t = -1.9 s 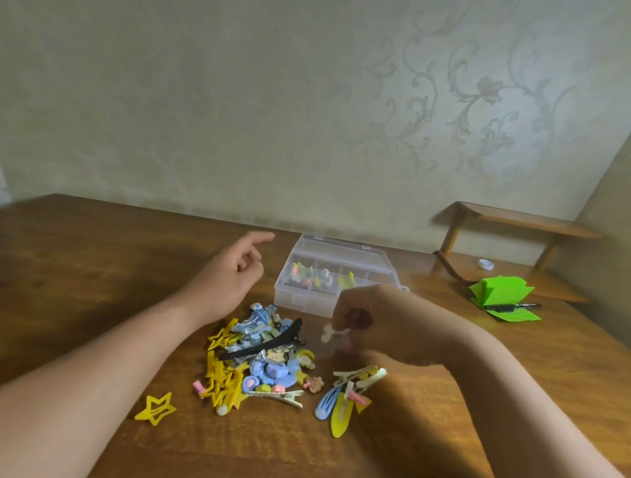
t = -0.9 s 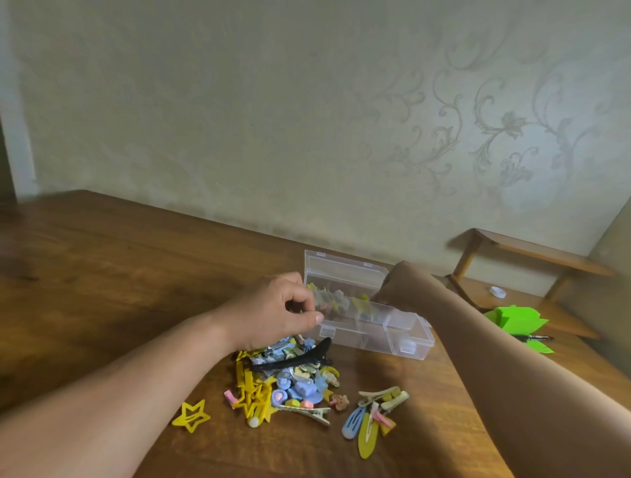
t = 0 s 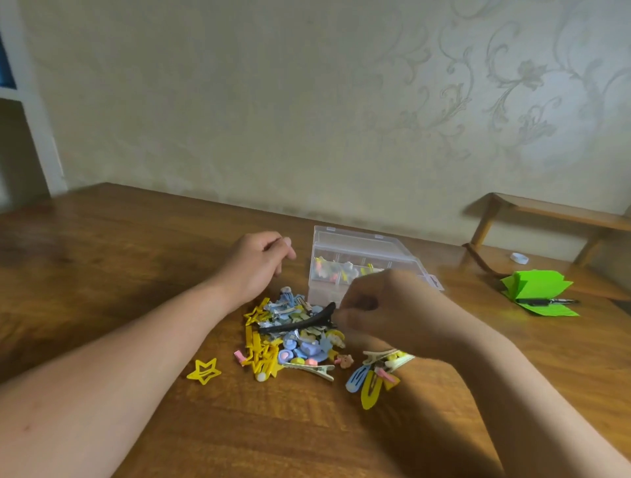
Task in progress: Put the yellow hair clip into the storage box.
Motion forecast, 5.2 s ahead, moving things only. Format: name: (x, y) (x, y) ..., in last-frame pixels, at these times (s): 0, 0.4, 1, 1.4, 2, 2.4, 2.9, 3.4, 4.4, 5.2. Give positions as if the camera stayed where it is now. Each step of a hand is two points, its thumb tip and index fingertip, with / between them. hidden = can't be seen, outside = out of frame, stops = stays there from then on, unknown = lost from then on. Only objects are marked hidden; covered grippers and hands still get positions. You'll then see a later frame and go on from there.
yellow and white hair clip: (336, 338) (348, 309) (366, 266) (367, 270) hidden hidden hidden hidden hidden hidden
left hand: (285, 238)/(295, 259) (290, 242)/(298, 263) (290, 244)/(298, 263) (289, 244)/(295, 265) (292, 246)/(297, 267) (295, 249)/(301, 268) (319, 261)/(327, 261) (314, 271)/(320, 268) (315, 276)/(320, 275) (243, 250)/(250, 265)
right hand: (340, 311)/(342, 313) (339, 336)/(335, 310) (374, 268)/(374, 269) (364, 258)/(366, 259) (348, 258)/(345, 265) (338, 310)/(343, 313) (334, 316)/(345, 320) (355, 305)/(363, 311) (407, 260)/(408, 273) (388, 343)/(375, 337)

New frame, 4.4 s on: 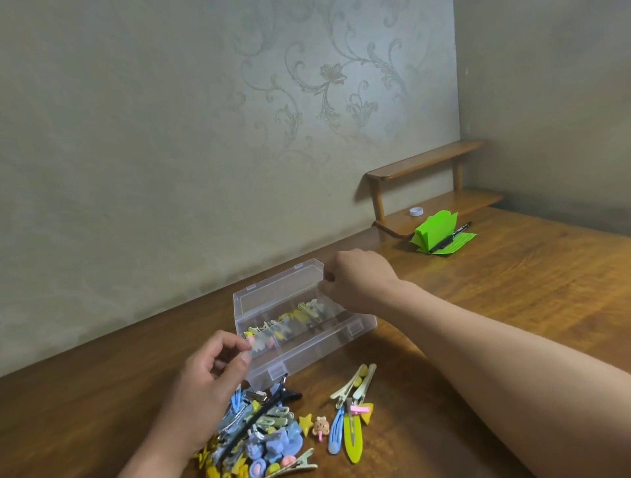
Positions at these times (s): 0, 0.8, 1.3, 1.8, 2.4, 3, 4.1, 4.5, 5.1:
pale green alligator clip: (364, 383) (364, 383) (364, 383) (364, 383) (364, 383) (364, 383) (339, 275) (330, 279) hidden
left hand: (251, 351)/(254, 349) (162, 377)/(179, 384) (191, 371)/(196, 392) (209, 376)/(207, 401) (208, 374)/(205, 404) (209, 376)/(205, 405) (210, 379)/(211, 401) stops
right hand: (326, 277)/(334, 287) (345, 373)/(332, 375) (309, 355)/(310, 354) (337, 257)/(338, 255) (322, 280)/(327, 285) (339, 332)/(340, 332) (336, 270)/(330, 260) (322, 262)/(321, 265) (334, 278)/(340, 286)

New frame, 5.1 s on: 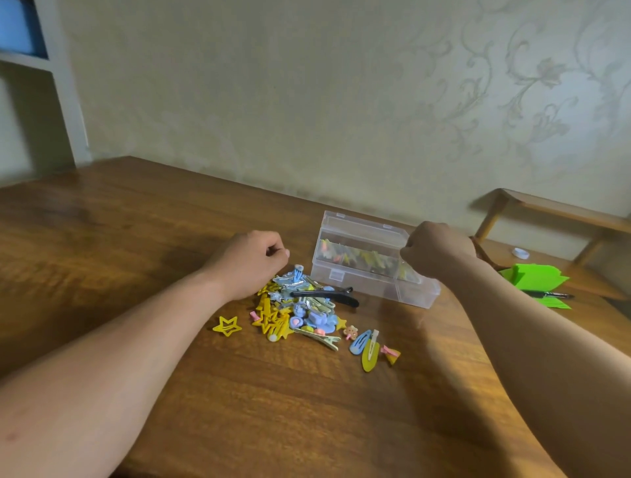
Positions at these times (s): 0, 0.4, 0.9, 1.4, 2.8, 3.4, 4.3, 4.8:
yellow clip with pink bow: (390, 354) (390, 354) (397, 304) (402, 262) hidden hidden hidden hidden
right hand: (417, 251)/(416, 261) (385, 263)/(383, 270) (385, 346)/(383, 339) (407, 251)/(399, 252) (344, 325)/(349, 318) (343, 328)/(346, 322) (360, 240)/(358, 243) (387, 240)/(382, 241)

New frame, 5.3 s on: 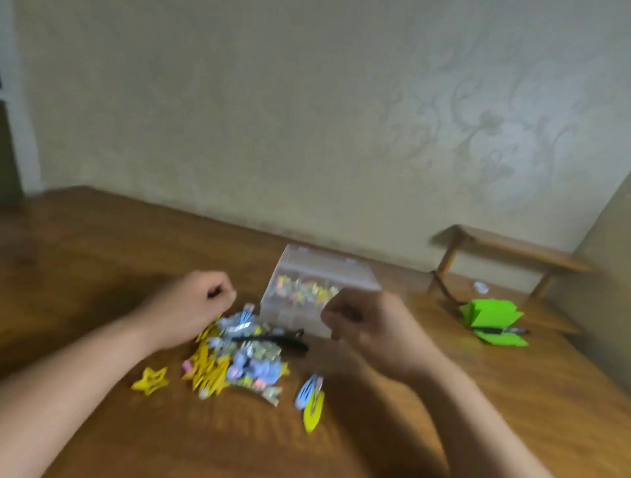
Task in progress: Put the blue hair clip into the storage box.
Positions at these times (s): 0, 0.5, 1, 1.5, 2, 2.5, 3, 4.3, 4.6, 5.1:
blue snap hair clip: (307, 392) (307, 392) (291, 385) (355, 274) hidden hidden hidden hidden hidden hidden
left hand: (233, 294)/(224, 306) (236, 289)/(231, 303) (239, 289)/(233, 304) (239, 286)/(231, 303) (239, 285)/(231, 303) (238, 287)/(231, 304) (238, 285)/(234, 301) (239, 285)/(232, 300) (237, 288)/(228, 304) (237, 284)/(234, 298)
right hand: (330, 317)/(331, 322) (307, 385)/(301, 374) (300, 382)/(303, 377) (366, 284)/(360, 279) (352, 272)/(348, 277) (304, 337)/(304, 338) (278, 371)/(273, 360) (358, 282)/(368, 294) (363, 266)/(364, 284) (287, 333)/(286, 336)

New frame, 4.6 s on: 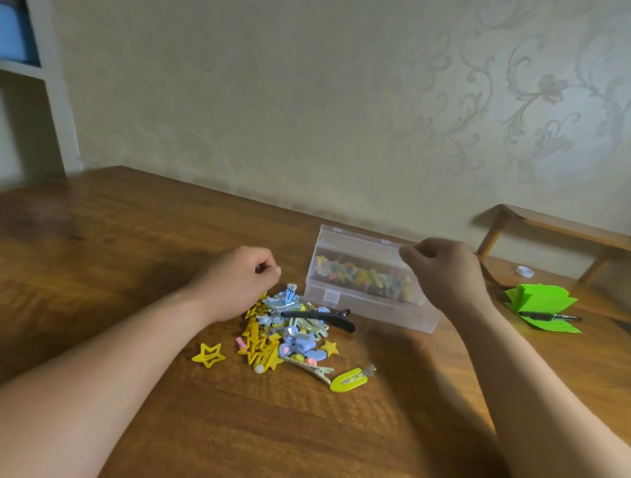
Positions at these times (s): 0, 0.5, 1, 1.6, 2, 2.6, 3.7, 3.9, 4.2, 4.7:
right hand: (407, 248)/(408, 267) (336, 315)/(335, 317) (327, 337)/(320, 337) (335, 330)/(335, 339) (323, 338)/(325, 326) (390, 245)/(386, 241) (345, 283)/(336, 288) (336, 307)/(330, 309) (324, 323)/(323, 315) (345, 320)/(345, 329)

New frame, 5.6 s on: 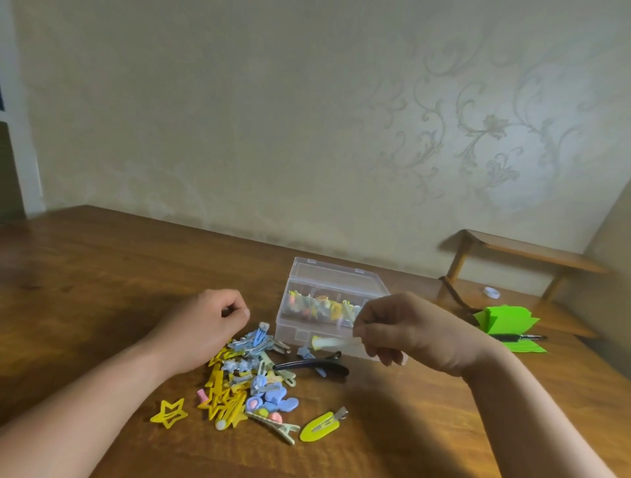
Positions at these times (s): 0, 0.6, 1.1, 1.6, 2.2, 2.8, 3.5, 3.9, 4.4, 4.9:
yellow oval hair clip: (320, 426) (320, 426) (320, 426) (320, 426) (314, 427) (313, 389) (361, 285) (315, 275) (285, 308) (286, 323)
left hand: (246, 308)/(245, 324) (246, 308)/(244, 323) (245, 311)/(243, 325) (244, 308)/(246, 321) (245, 307)/(245, 321) (271, 281)/(271, 289) (284, 292)/(264, 314) (278, 287)/(262, 311) (282, 288)/(268, 312) (283, 287)/(269, 311)
right hand: (359, 334)/(362, 343) (400, 303)/(400, 311) (396, 306)/(387, 313) (342, 330)/(333, 330) (319, 429)/(312, 412) (322, 387)/(318, 381) (362, 287)/(364, 274) (317, 274)/(315, 263) (286, 304)/(286, 297) (294, 297)/(299, 298)

